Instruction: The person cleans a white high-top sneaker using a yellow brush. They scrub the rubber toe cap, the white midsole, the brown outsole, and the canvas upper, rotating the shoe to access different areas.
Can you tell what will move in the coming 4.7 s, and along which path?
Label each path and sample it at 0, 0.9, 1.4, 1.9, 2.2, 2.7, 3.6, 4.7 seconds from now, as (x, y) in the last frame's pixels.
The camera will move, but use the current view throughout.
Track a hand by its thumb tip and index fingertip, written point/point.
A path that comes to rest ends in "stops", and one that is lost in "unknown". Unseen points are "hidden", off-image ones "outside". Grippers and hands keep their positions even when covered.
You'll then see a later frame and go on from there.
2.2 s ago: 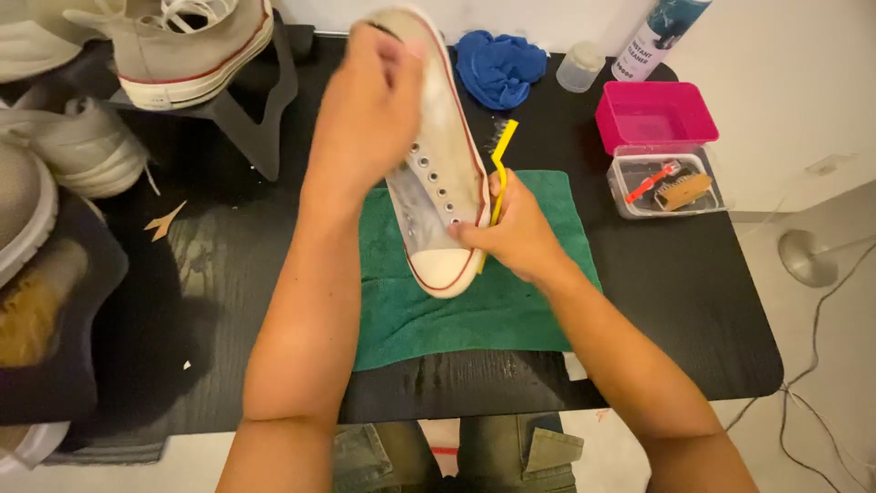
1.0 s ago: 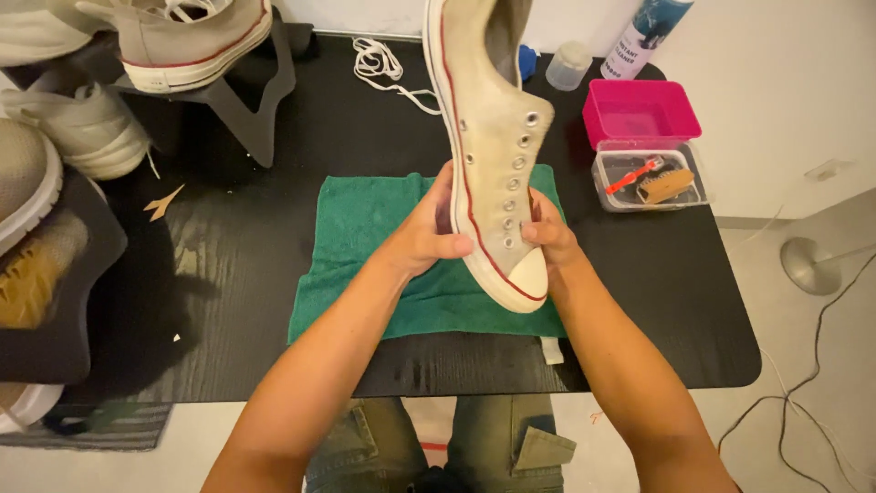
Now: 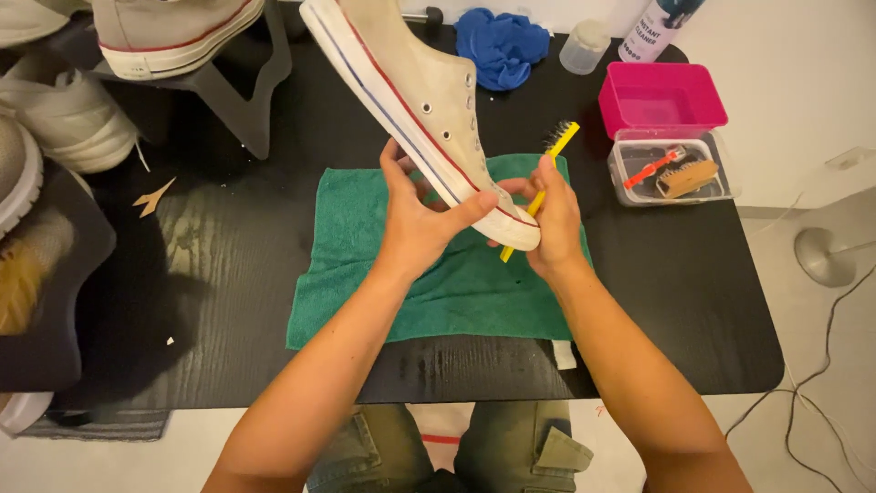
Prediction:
white canvas sneaker without laces: (418, 110) (308, 94) (280, 100) (293, 96) (313, 97) (290, 106) (417, 129) (452, 176)
yellow brush: (539, 189) (517, 203) (528, 192) (507, 203) (491, 214) (514, 201) (663, 157) (607, 150)
left hand: (503, 197)/(401, 137) (447, 153)/(331, 109) (428, 164)/(328, 112) (436, 170)/(327, 118) (446, 183)/(358, 129) (413, 171)/(342, 121) (395, 145)/(437, 122) (410, 158)/(486, 164)
right hand: (551, 156)/(533, 186) (504, 202)/(510, 197) (514, 194)/(517, 186) (494, 206)/(499, 196) (477, 213)/(483, 204) (500, 202)/(504, 195) (676, 170)/(658, 157) (549, 195)/(590, 125)

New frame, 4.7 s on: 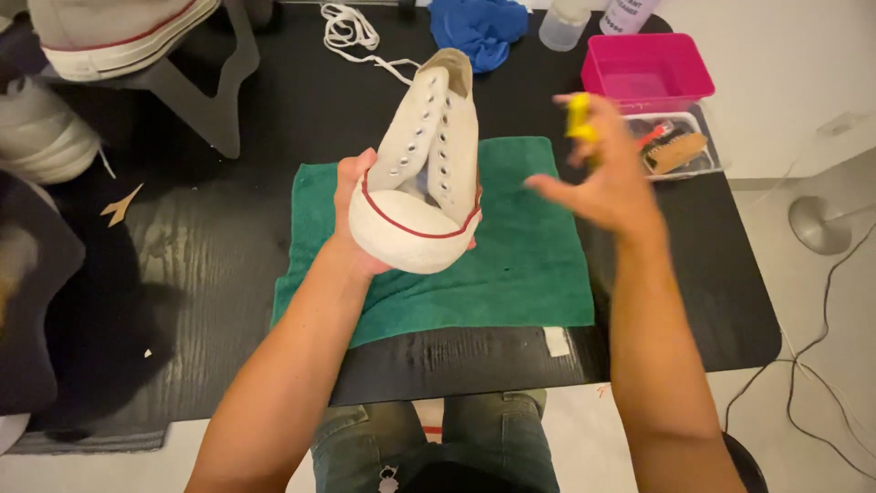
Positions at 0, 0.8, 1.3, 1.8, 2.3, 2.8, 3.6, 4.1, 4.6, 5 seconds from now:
white canvas sneaker without laces: (422, 167) (384, 133) (400, 190) (417, 228) (415, 227) (413, 230) (406, 234) (407, 233) stops
yellow brush: (583, 130) (535, 220) (472, 233) (483, 173) (439, 199) (457, 144) (468, 150) (467, 157) (476, 157) (453, 165)
left hand: (375, 150)/(457, 152) (292, 130)/(396, 140) (373, 141)/(382, 112) (415, 166)/(427, 147) (416, 155)/(424, 138) (412, 164)/(420, 144) (401, 169)/(412, 149) (403, 176)/(420, 147) (396, 181)/(415, 146) (408, 176)/(417, 141)
right hand: (526, 181)/(563, 105) (481, 197)/(535, 216) (425, 309)/(445, 254) (487, 181)/(478, 171) (451, 208)/(461, 211) (468, 150)/(480, 158) (456, 163)/(462, 163) (459, 166)/(461, 167) (469, 168)/(473, 168) (460, 179)/(468, 185)

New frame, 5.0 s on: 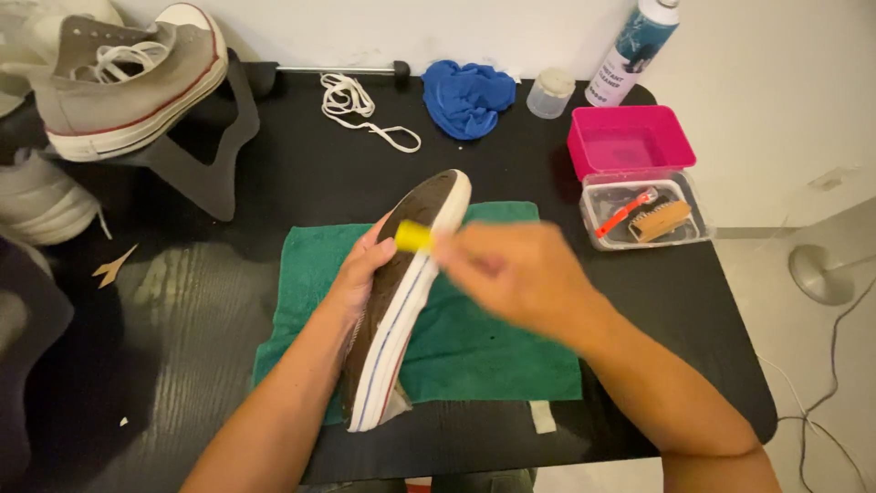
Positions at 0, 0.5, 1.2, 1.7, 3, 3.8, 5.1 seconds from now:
white canvas sneaker without laces: (401, 299) (406, 300) (400, 282) (405, 282) (348, 236) (330, 233) (399, 291)
yellow brush: (435, 244) (429, 298) (434, 245) (409, 299) (401, 329) (397, 334) (494, 248)
left hand: (396, 242)/(408, 205) (407, 245)/(416, 207) (398, 222)/(403, 200) (410, 218)/(409, 198) (296, 167)/(325, 166) (260, 186)/(297, 175) (414, 226)/(420, 220)
right hand: (442, 257)/(450, 264) (438, 310)/(442, 316) (444, 256)/(464, 266) (428, 318)/(455, 327) (420, 338)/(403, 335) (418, 334)/(394, 329) (478, 250)/(482, 243)

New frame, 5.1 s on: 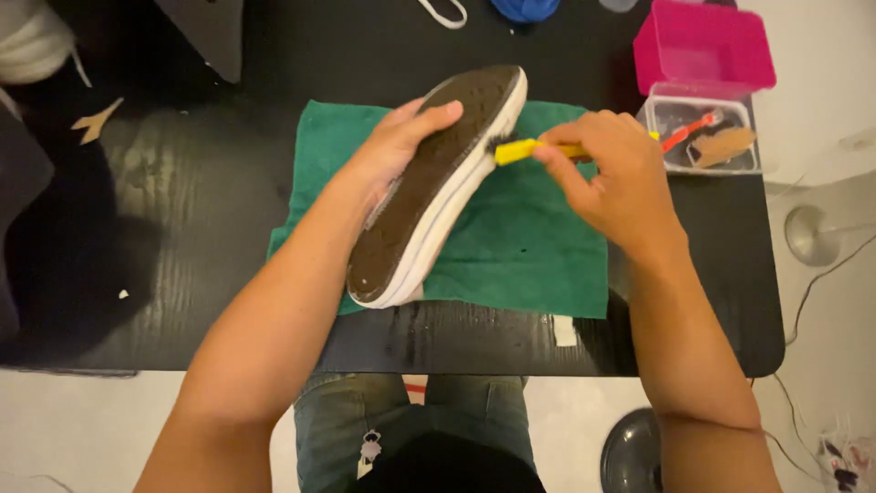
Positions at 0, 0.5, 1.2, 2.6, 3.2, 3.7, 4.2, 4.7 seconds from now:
white canvas sneaker without laces: (435, 189) (430, 182) (435, 185) (436, 190) (441, 198) (459, 205) (457, 205) (478, 151)
yellow brush: (554, 149) (470, 208) (443, 251) (512, 151) (552, 122) (565, 150) (545, 181) (605, 104)
left hand: (467, 110)/(466, 109) (453, 101)/(461, 105) (466, 105)/(456, 108) (471, 114)/(458, 113) (473, 125)/(472, 109) (477, 144)/(487, 111) (473, 145)/(482, 111) (477, 143)/(454, 50)
right hand: (534, 150)/(541, 142) (472, 212)/(484, 210) (448, 248)/(469, 264) (518, 157)/(522, 167) (546, 131)/(551, 128) (576, 147)/(574, 174) (550, 181)/(550, 187) (601, 116)/(591, 107)

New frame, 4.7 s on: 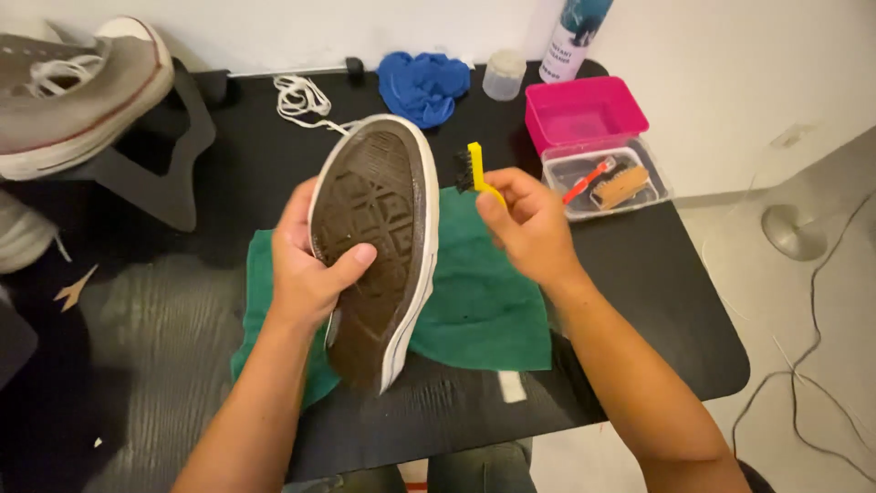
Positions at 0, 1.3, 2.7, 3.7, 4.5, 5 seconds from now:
white canvas sneaker without laces: (376, 249) (125, 269) (233, 242) (387, 251) (361, 160) (323, 168)
yellow brush: (485, 185) (417, 324) (326, 412) (486, 244) (415, 94) (391, 145)
green towel: (404, 288) (396, 319) stops
left hand: (369, 245)/(340, 177) (43, 220)/outside (145, 179)/(172, 165) (425, 296)/(304, 127) (393, 216)/(316, 71) (366, 220)/(283, 26)
right hand: (482, 195)/(476, 188) (414, 364)/(443, 332) (337, 482)/(338, 434) (501, 250)/(488, 250) (426, 115)/(419, 41) (385, 153)/(374, 104)

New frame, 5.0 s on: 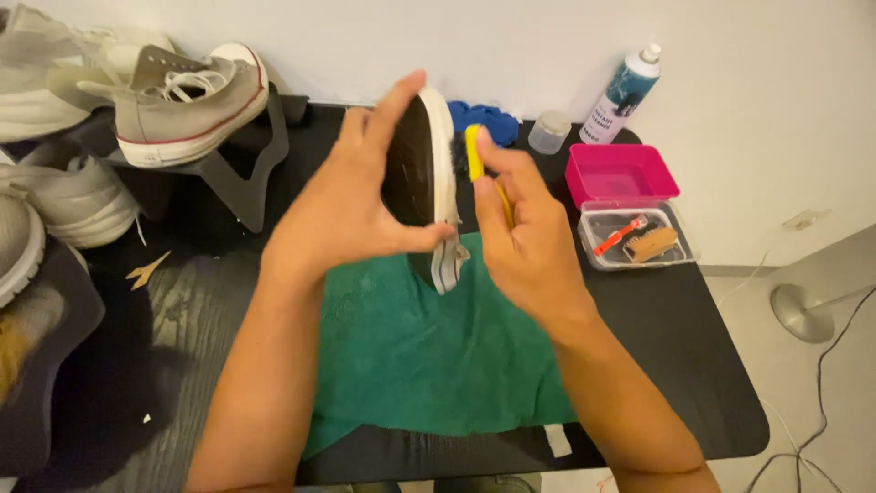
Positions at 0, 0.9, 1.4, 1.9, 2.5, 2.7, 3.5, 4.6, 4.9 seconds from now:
yellow brush: (487, 178) (486, 170) (488, 146) (501, 155) (455, 212) (512, 170) (459, 202) (637, 230) (653, 211)
left hand: (453, 238)/(420, 75) (455, 259)/(441, 92) (454, 264)/(445, 98) (457, 270)/(464, 106) (452, 258)/(454, 100) (452, 272)/(468, 115) (429, 253)/(414, 86) (406, 241)/(396, 87) (404, 252)/(424, 113)
right hand: (484, 183)/(477, 144) (484, 183)/(476, 135) (485, 155)/(480, 103) (498, 165)/(497, 114) (466, 246)/(460, 196) (506, 186)/(514, 124) (468, 231)/(462, 180) (624, 225)/(622, 222) (644, 214)/(641, 207)

